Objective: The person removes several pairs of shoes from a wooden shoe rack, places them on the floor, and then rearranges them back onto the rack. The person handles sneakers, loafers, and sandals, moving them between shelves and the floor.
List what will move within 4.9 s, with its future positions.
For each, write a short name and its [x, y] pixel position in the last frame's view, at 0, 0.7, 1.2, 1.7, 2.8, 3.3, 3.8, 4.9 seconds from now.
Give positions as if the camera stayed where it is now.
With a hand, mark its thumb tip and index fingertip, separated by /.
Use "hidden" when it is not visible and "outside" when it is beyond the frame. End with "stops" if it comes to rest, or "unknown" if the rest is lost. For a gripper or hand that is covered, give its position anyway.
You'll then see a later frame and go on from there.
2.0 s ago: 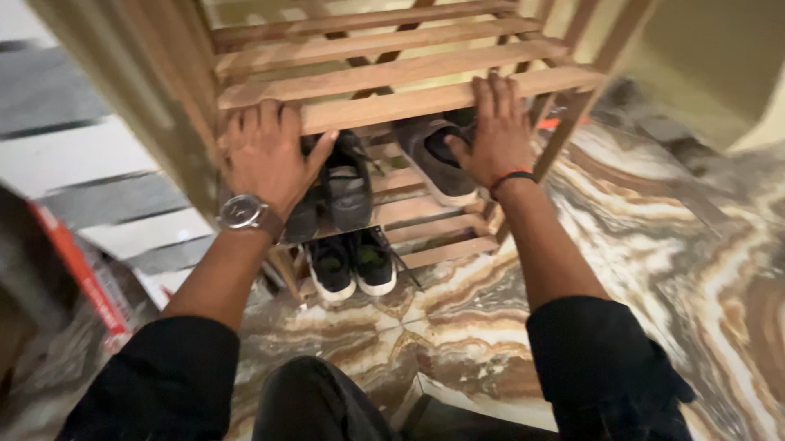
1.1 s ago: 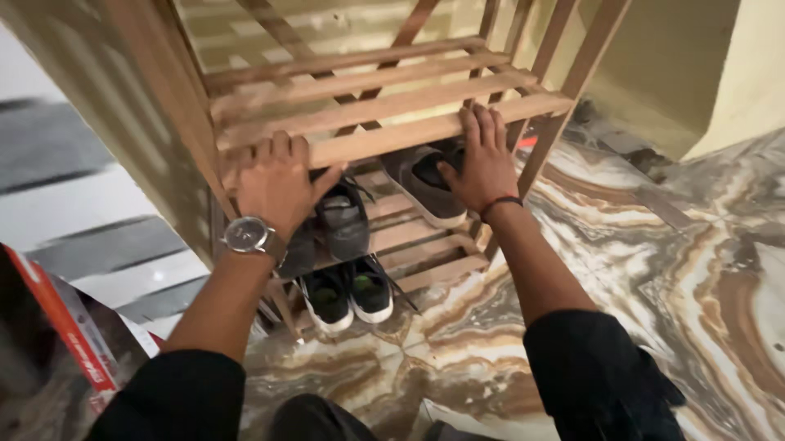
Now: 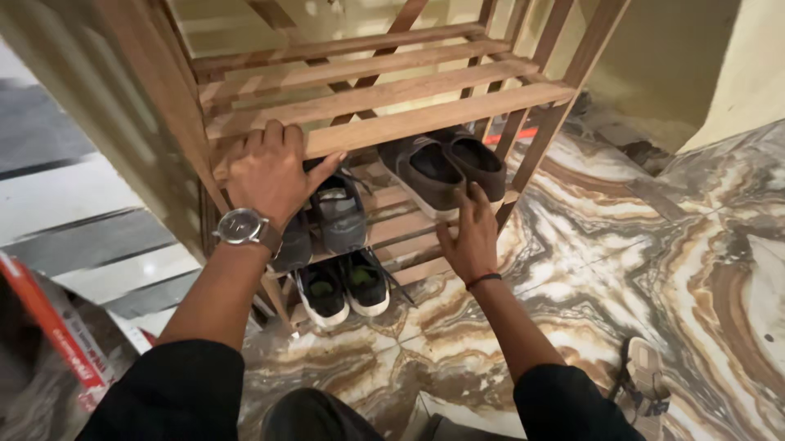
dark sneaker with grey side stripe: [339, 211] [336, 209] [370, 220] [457, 294] [469, 239] stops
dark sneaker with grey side stripe: [291, 245] [291, 245] [291, 245] [291, 245] [291, 245] [291, 245] [299, 239] [539, 334]
left hand: [342, 154]/[288, 144] [341, 154]/[290, 147] [341, 149]/[288, 135] [340, 153]/[293, 143] [346, 147]/[299, 139] [350, 142]/[300, 134] [347, 146]/[297, 136] [375, 316]/[371, 287]
right hand: [436, 223]/[452, 187] [328, 245]/[358, 210] [390, 275]/[417, 252] [497, 361]/[521, 346] [480, 255]/[497, 240] [351, 288]/[380, 257] [276, 264]/[319, 220] [572, 379]/[577, 372]

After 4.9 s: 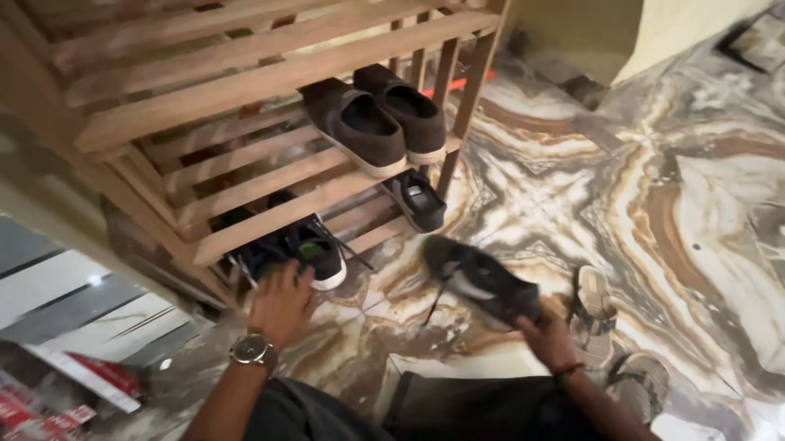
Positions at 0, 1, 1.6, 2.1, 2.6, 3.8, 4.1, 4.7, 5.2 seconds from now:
black sneaker with white sole and green insole: [251, 251] [365, 286] [464, 289] [464, 289] [464, 289] [464, 289] [464, 289] [468, 261] [425, 271]
black sneaker with white sole and green insole: [312, 245] [420, 312] [517, 332] [527, 303] [530, 340] [553, 327] stops
dark sneaker with grey side stripe: [415, 198] [428, 215] [572, 276] [590, 282] stops
dark sneaker with grey side stripe: [482, 283] [640, 312] stops
brown loafer: [356, 126] [356, 126] [352, 113] [433, 195] [511, 278] [503, 270] stops
brown loafer: [405, 113] [405, 113] [409, 104] [498, 172] [553, 253] stops
left hand: [316, 295]/[308, 267] [426, 356]/[409, 343] [441, 167]/[449, 108] [551, 237]/[547, 220] [516, 297]/[505, 255] [424, 371]/[415, 341] [465, 355]/[444, 316] [412, 311]/[405, 288] [386, 333]/[375, 321]
right hand: [514, 319]/[519, 312] [451, 248]/[449, 242] [575, 326]/[573, 305] [498, 342]/[485, 320] [524, 336]/[535, 320] [545, 311]/[548, 302] [562, 306]/[579, 298] [464, 320]/[472, 297] [415, 321]/[434, 300]

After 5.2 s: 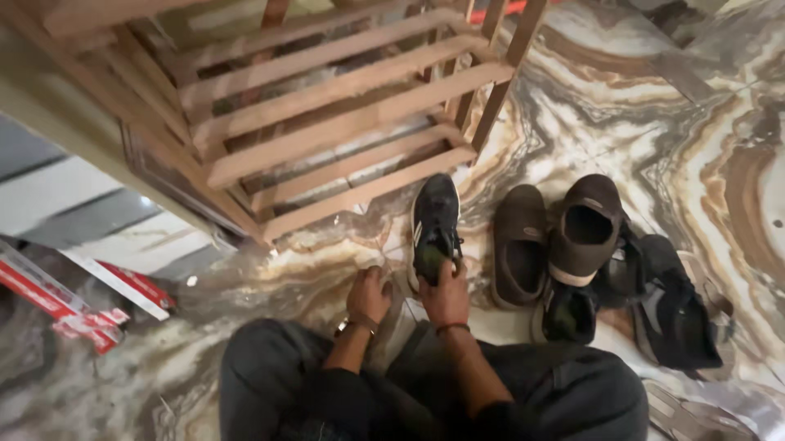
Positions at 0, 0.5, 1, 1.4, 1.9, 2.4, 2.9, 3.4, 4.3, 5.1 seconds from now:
left hand: [390, 285]/[380, 271] [367, 252]/[355, 238] [364, 265]/[356, 260] [402, 182]/[393, 178] [406, 256]/[403, 257] [401, 245]/[400, 248] [421, 261]/[411, 251] [425, 255]/[410, 246] [400, 275]/[398, 274] [399, 282]/[396, 281]
right hand: [420, 278]/[443, 259] [467, 251]/[483, 237] [476, 267]/[481, 262] [452, 209]/[456, 212] [414, 233]/[415, 231] [445, 237]/[463, 231] [440, 259]/[457, 244] [444, 262]/[455, 247] [448, 273]/[440, 280] [437, 279]/[447, 264]

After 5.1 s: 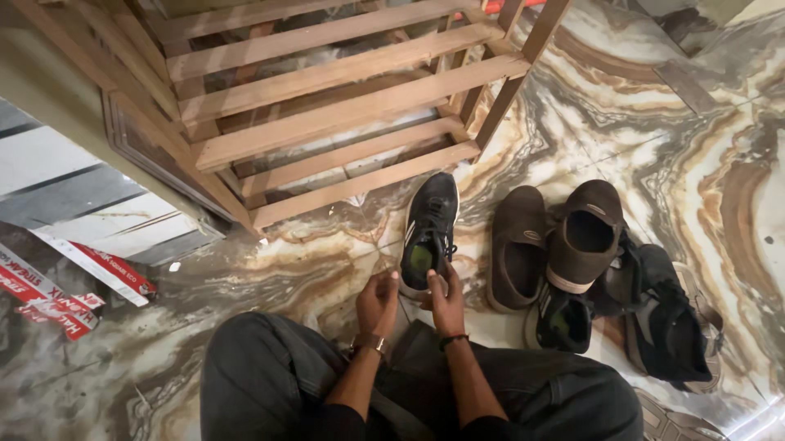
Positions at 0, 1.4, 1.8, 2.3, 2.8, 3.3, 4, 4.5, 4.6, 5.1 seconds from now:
black sneaker with white sole and green insole: [429, 233] [397, 211] [386, 197] [254, 136] [254, 149] [260, 151] [261, 164] stops
black sneaker with white sole and green insole: [561, 320] [561, 320] [561, 320] [561, 320] [561, 320] [561, 320] [566, 305] [593, 280] [606, 270] [491, 194]
left hand: [394, 276]/[391, 275] [418, 288]/[406, 263] [392, 259]/[383, 247] [279, 179]/[263, 164] [272, 190]/[254, 178] [281, 187]/[251, 164] [399, 268]/[391, 256] [396, 253]/[385, 239] [409, 245]/[397, 231] [411, 229]/[402, 215]
right hand: [433, 275]/[443, 261] [431, 264]/[428, 243] [443, 272]/[441, 262] [435, 271]/[432, 266] [428, 270]/[426, 267] [430, 273]/[429, 268] [555, 326]/[564, 298] [602, 286]/[613, 277] [640, 273]/[648, 267] [486, 246]/[496, 241]

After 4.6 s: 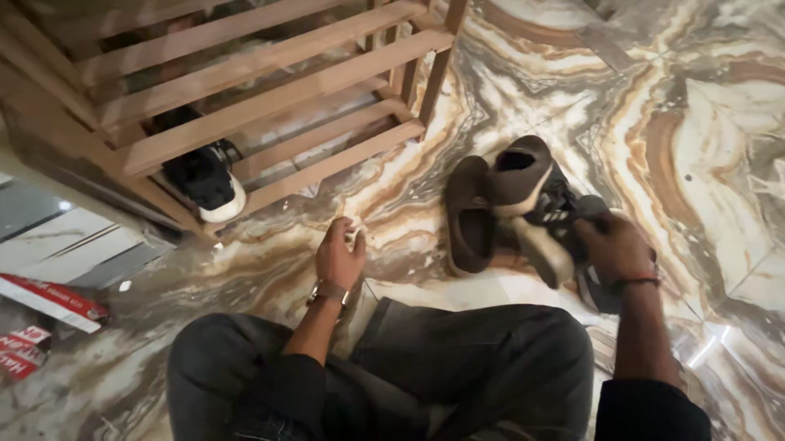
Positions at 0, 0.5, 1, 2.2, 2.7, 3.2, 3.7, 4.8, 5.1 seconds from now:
black sneaker with white sole and green insole: [552, 229] [430, 169] [362, 217] [256, 156] [265, 152] [263, 151] [259, 154] [266, 155] [266, 155]
brown loafer: [519, 175] [519, 175] [519, 175] [519, 175] [497, 151] [474, 145] [366, 115] [387, 103] [387, 103]
left hand: [363, 233]/[350, 220] [362, 217]/[352, 204] [302, 232]/[263, 213] [270, 193]/[250, 170] [288, 187]/[258, 167] [282, 178]/[267, 173] [280, 180]/[267, 176] [295, 194]/[264, 169] [301, 195]/[259, 167]
right hand: [580, 226]/[587, 221] [431, 221]/[439, 214] [361, 272]/[370, 254] [317, 192]/[316, 155] [450, 181]/[486, 158] [443, 194]/[462, 187] [391, 181]/[401, 167] [481, 194]/[488, 186] [489, 257]/[492, 263]

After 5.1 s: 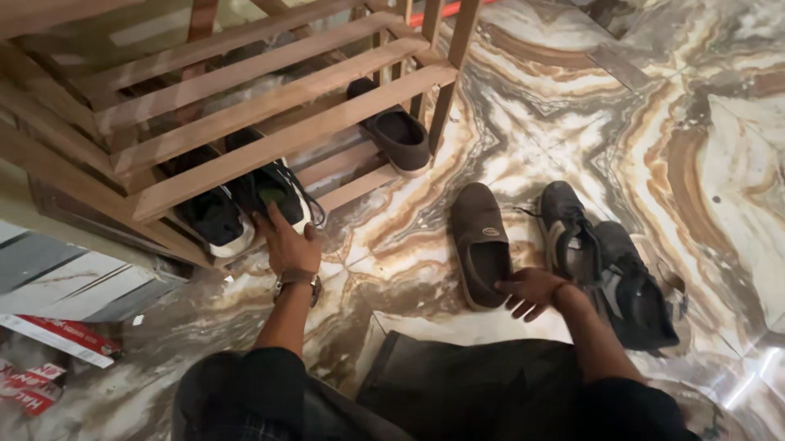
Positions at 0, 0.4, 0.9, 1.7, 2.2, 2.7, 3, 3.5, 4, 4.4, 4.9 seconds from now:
dark sneaker with grey side stripe: [568, 235] [568, 235] [568, 235] [568, 235] [568, 235] [573, 243] [535, 242] [483, 237] [428, 85] [387, 24] [396, 33]
brown loafer: [481, 245] [460, 262] [387, 223] [341, 154] [346, 158] stops
left hand: [309, 226]/[267, 200] [310, 230]/[267, 204] [310, 230]/[270, 202] [310, 232]/[272, 204] [318, 230]/[271, 204] [325, 241]/[280, 207] [323, 239]/[278, 205] [319, 240]/[278, 204] [322, 235]/[279, 207] [322, 240]/[284, 208] [324, 241]/[287, 209]
right hand: [502, 285]/[505, 291] [509, 277]/[502, 280] [467, 241]/[454, 226] [377, 183]/[385, 168] [565, 226]/[571, 221] [565, 289]/[582, 283] [553, 283]/[561, 271] [515, 279]/[522, 262] [474, 151]/[486, 123] [421, 62]/[431, 42] [449, 82]/[467, 46]

